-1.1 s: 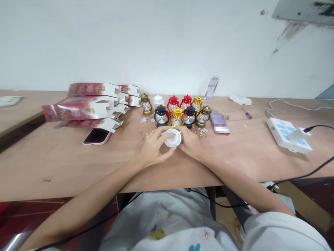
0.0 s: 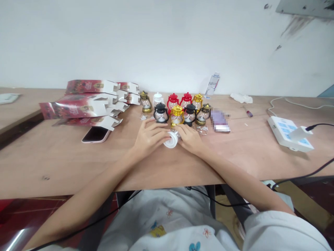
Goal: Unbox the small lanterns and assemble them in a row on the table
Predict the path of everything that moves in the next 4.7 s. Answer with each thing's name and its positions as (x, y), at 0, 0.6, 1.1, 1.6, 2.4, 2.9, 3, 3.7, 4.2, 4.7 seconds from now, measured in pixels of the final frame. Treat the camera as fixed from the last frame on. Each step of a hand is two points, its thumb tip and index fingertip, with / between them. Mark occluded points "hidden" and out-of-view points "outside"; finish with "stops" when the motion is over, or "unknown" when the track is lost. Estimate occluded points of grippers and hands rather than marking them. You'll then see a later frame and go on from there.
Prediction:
small white lantern: (173, 137) (175, 131) (175, 132) (180, 126) (173, 134) (173, 134) (174, 134) (175, 129) (174, 130) (171, 135)
left hand: (170, 137)/(170, 138) (169, 131)/(167, 123) (165, 135)/(170, 133) (160, 127)/(162, 121) (168, 133)/(169, 132) (170, 134)/(170, 133) (169, 134)/(170, 132) (143, 130)/(146, 132) (151, 126)/(151, 128) (167, 132)/(167, 132)
right hand: (177, 135)/(172, 130) (182, 130)/(176, 123) (181, 129)/(172, 126) (183, 128)/(183, 119) (172, 138)/(173, 127) (172, 138)/(172, 128) (171, 138)/(173, 127) (171, 139)/(176, 124) (171, 140)/(175, 125) (169, 141)/(171, 129)

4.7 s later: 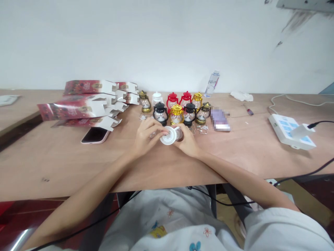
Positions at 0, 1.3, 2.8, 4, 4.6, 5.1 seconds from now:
left hand: (166, 132)/(167, 132) (152, 132)/(153, 133) (166, 132)/(170, 131) (148, 135)/(148, 135) (161, 125)/(154, 124) (163, 128)/(166, 120)

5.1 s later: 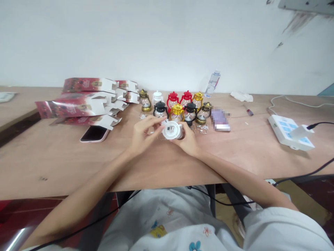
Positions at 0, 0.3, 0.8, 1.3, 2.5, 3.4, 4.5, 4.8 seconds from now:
left hand: (164, 127)/(166, 119) (164, 131)/(169, 121) (164, 133)/(170, 133) (165, 134)/(172, 132) (169, 138)/(167, 125) (171, 141)/(167, 129) (148, 131)/(149, 131) (146, 132)/(148, 133)

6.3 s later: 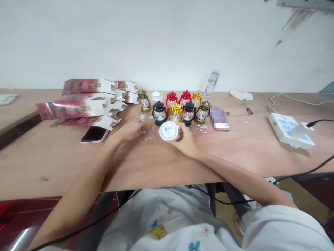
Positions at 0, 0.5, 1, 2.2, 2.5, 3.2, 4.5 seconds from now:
left hand: (145, 131)/(144, 133) (145, 132)/(142, 133) (144, 130)/(144, 132) (145, 132)/(144, 132) (145, 132)/(144, 131) (157, 124)/(153, 124) (166, 133)/(163, 134)
right hand: (167, 141)/(172, 127) (167, 141)/(172, 127) (167, 141)/(172, 127) (167, 142)/(171, 127) (167, 142)/(171, 127) (167, 140)/(172, 127) (173, 137)/(171, 127)

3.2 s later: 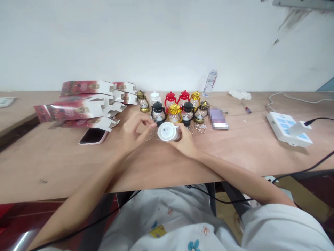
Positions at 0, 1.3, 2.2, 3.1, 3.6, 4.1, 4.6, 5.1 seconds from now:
small white lantern: (169, 132) (169, 135) (170, 136) (173, 125) (171, 133) (169, 134) (172, 132) (166, 139)
thin wire lantern handle: hidden hidden hidden hidden (157, 137) (157, 137) (147, 125) (149, 133)
left hand: (155, 124)/(151, 125) (164, 133)/(162, 134) (167, 137)/(165, 128) (169, 142)/(163, 131) (148, 140)/(148, 141) (147, 138)/(147, 139) (146, 116)/(141, 118) (155, 120)/(147, 125)
right hand: (166, 140)/(171, 127) (172, 137)/(170, 128) (176, 134)/(171, 126) (177, 133)/(172, 122) (166, 140)/(171, 126) (165, 142)/(168, 128) (172, 133)/(171, 126) (166, 142)/(166, 134)

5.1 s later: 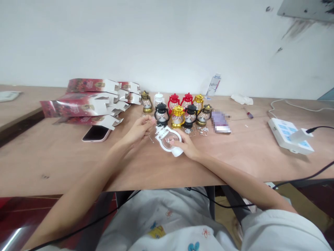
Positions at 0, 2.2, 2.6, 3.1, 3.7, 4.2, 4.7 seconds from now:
red and white cardboard box: (78, 106) (78, 106) (78, 106) (77, 103) (88, 90) (142, 103) (131, 104)
right hand: (169, 143)/(168, 135) (170, 145)/(169, 139) (168, 147)/(174, 135) (176, 148)/(173, 131) (185, 138)/(188, 123) (167, 120)/(156, 110) (157, 106)/(144, 97)

